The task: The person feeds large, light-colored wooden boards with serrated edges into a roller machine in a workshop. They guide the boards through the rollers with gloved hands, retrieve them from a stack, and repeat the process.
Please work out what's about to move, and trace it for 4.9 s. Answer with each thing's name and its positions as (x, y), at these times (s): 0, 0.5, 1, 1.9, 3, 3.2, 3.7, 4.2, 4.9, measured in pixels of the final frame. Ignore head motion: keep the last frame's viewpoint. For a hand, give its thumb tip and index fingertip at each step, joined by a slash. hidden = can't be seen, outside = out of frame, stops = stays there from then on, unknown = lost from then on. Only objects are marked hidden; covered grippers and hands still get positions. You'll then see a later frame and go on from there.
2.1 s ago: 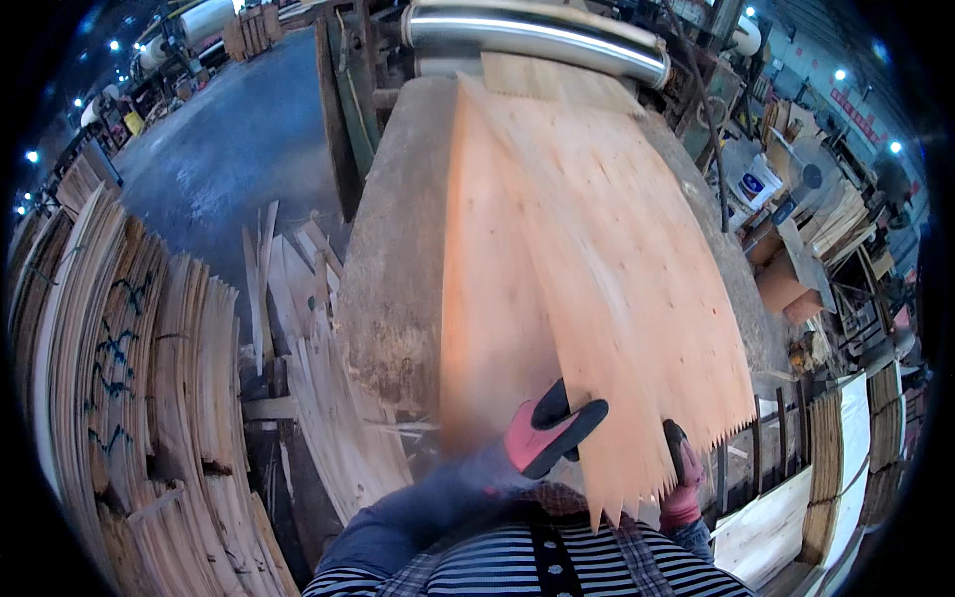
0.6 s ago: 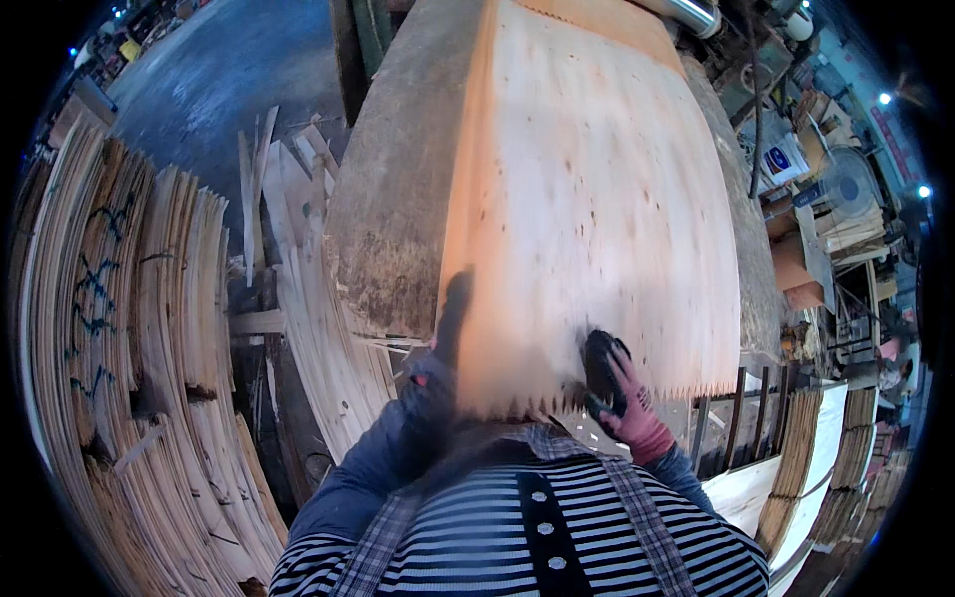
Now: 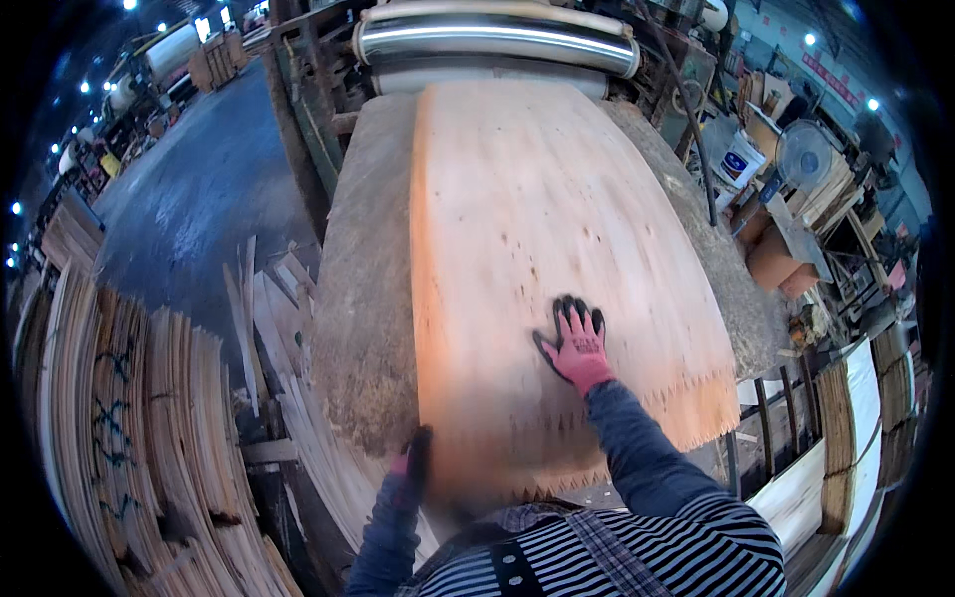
light wooden veneer sheet with serrated edges: (552, 246) (555, 131) (532, 93) hidden hidden hidden hidden hidden hidden
light wooden veneer sheet with serrated edges: (537, 463) (537, 463) (555, 271) (554, 170) (528, 76) hidden hidden hidden hidden
light wooden veneer sheet with serrated edges: hidden hidden hidden (540, 356) (583, 287) (558, 253) (562, 155) (513, 134) hidden
light wooden veneer sheet with serrated edges: hidden hidden hidden hidden (457, 379) (457, 379) (457, 379) (535, 340) (548, 233)
left hand: (421, 434)/(428, 427) (417, 450)/(421, 449) (483, 453)/(475, 404) (429, 461)/(403, 432) (429, 423)/(415, 389) (445, 452)/(403, 428) (429, 457)/(408, 440) (455, 421)/(457, 399) (422, 439)/(439, 434)
right hand: (545, 342)/(563, 311) (511, 213)/(529, 186) (572, 505)/(569, 461) (552, 273)/(551, 246) (610, 477)/(623, 442) (602, 420)/(611, 383) (531, 255)/(532, 229) (560, 498)/(553, 448) (533, 337)/(551, 303)

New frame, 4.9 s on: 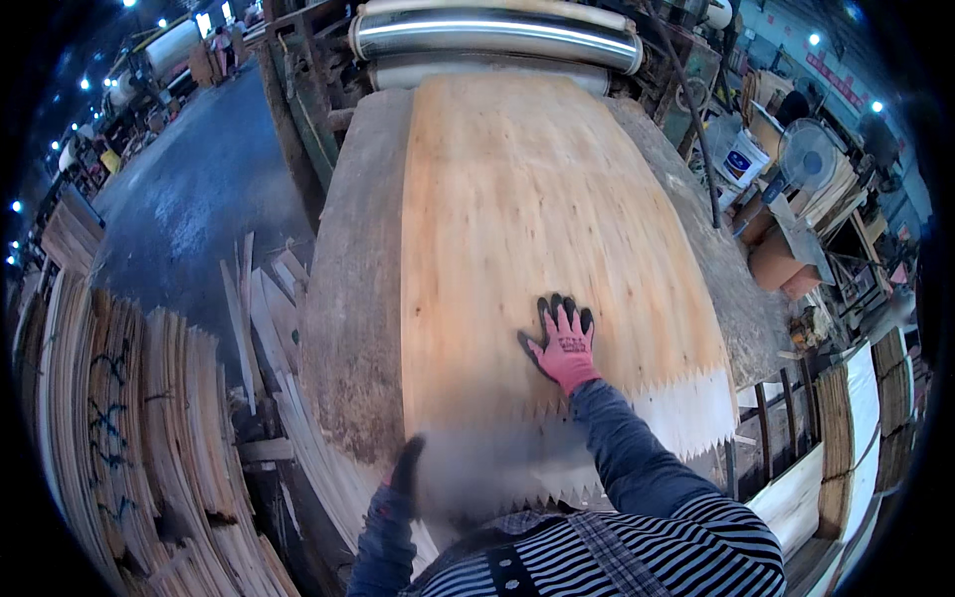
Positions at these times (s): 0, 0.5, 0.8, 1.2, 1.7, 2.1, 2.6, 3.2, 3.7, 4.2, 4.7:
light wooden veneer sheet with serrated edges: (545, 239) (540, 153) (516, 111) (516, 111) hidden hidden hidden hidden hidden hidden hidden
light wooden veneer sheet with serrated edges: (537, 455) (537, 455) (537, 455) (585, 308) (568, 206) (580, 144) (523, 114) hidden hidden hidden hidden
light wooden veneer sheet with serrated edges: hidden hidden hidden (441, 372) (441, 372) (441, 372) (601, 324) (554, 239) (539, 160) (535, 86) (535, 86)
light wooden veneer sheet with serrated edges: hidden hidden hidden hidden hidden hidden hidden (543, 438) (543, 438) (580, 302) (617, 277)
left hand: (414, 445)/(432, 440) (407, 457)/(417, 454) (429, 458)/(406, 428) (516, 470)/(528, 414) (427, 458)/(407, 437) (430, 459)/(428, 437) (564, 434)/(554, 381) (456, 448)/(430, 420) (431, 439)/(415, 418) (467, 406)/(471, 392) (383, 421)/(355, 407)
right hand: (530, 343)/(549, 308) (518, 216)/(537, 190) (513, 400)/(515, 349) (614, 509)/(632, 470) (566, 329)/(573, 296) (518, 266)/(525, 232) (597, 511)/(623, 464) (574, 407)/(578, 365) (508, 274)/(519, 239) (595, 508)/(616, 455) (702, 411)/(724, 372)

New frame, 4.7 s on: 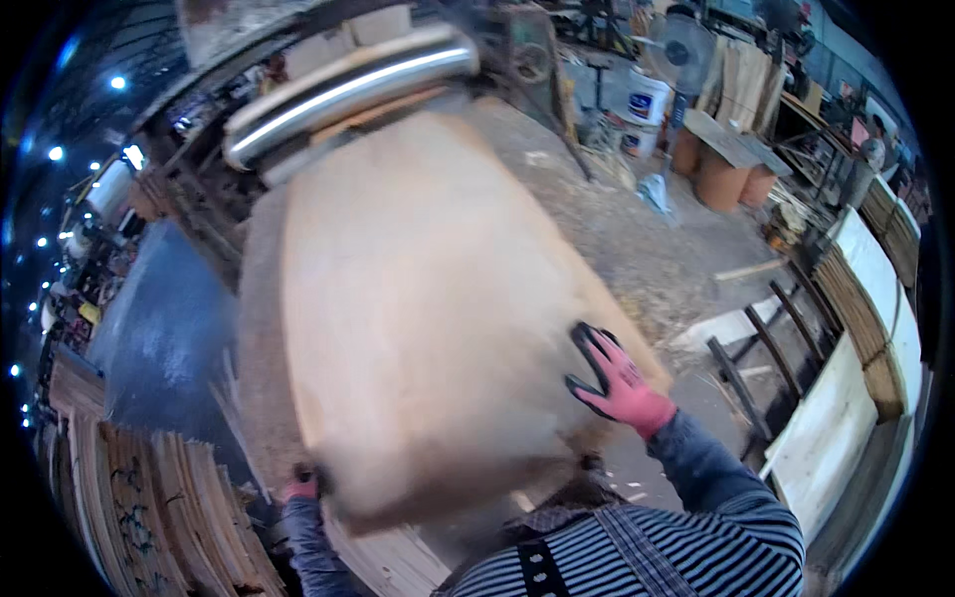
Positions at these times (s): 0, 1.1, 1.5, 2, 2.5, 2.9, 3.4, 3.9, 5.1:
light wooden veneer sheet with serrated edges: (433, 291) (493, 172) stops
long dark metal rod: (558, 75) (495, 66) (538, 59) (557, 40) (528, 43) (507, 60) (538, 44) (530, 55) (436, 32)
left hand: (307, 479)/(289, 473) (631, 270)/(612, 257) (610, 185)/(596, 189) (654, 155)/(646, 166) (636, 148)/(638, 161) (602, 208)/(587, 214) (646, 236)/(636, 241) (661, 208)/(656, 210) (724, 101)/(720, 133)
right hand: (571, 396)/(580, 344) (564, 183)/(560, 163) (624, 211)/(609, 189) (541, 56)/(523, 62) (498, 36)/(502, 45) (486, 77)/(484, 83) (516, 61)/(519, 68) (491, 64)/(495, 71) outside

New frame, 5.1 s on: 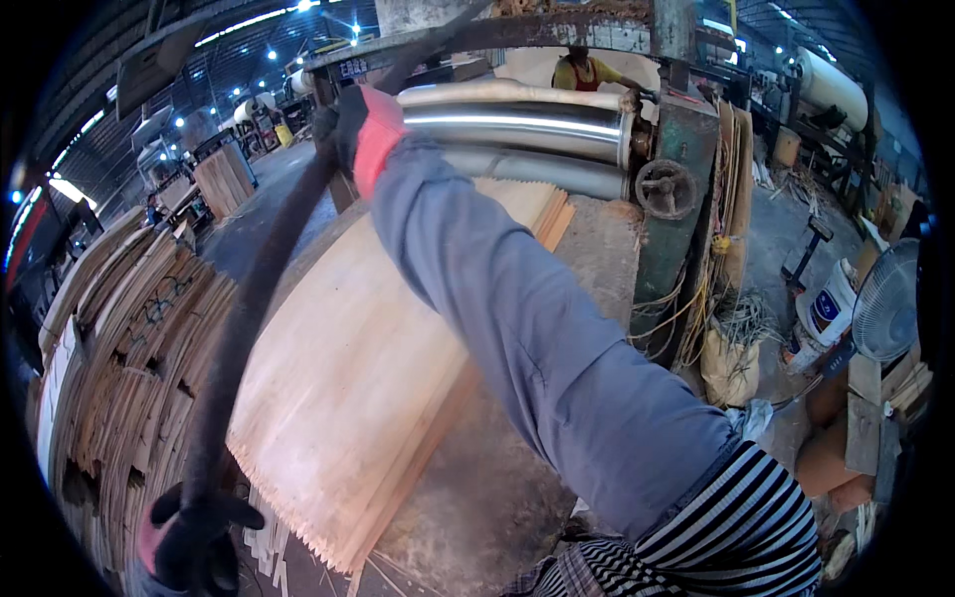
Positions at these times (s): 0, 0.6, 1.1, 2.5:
long dark metal rod: (313, 179) (535, 301) (590, 315) (233, 384)
left hand: (213, 506)/(241, 518) outside/(464, 580) (529, 502)/(499, 476) (215, 461)/(213, 447)
right hand: (330, 104)/(325, 112) (506, 322)/(505, 322) (566, 347)/(593, 302) (257, 470)/(257, 442)

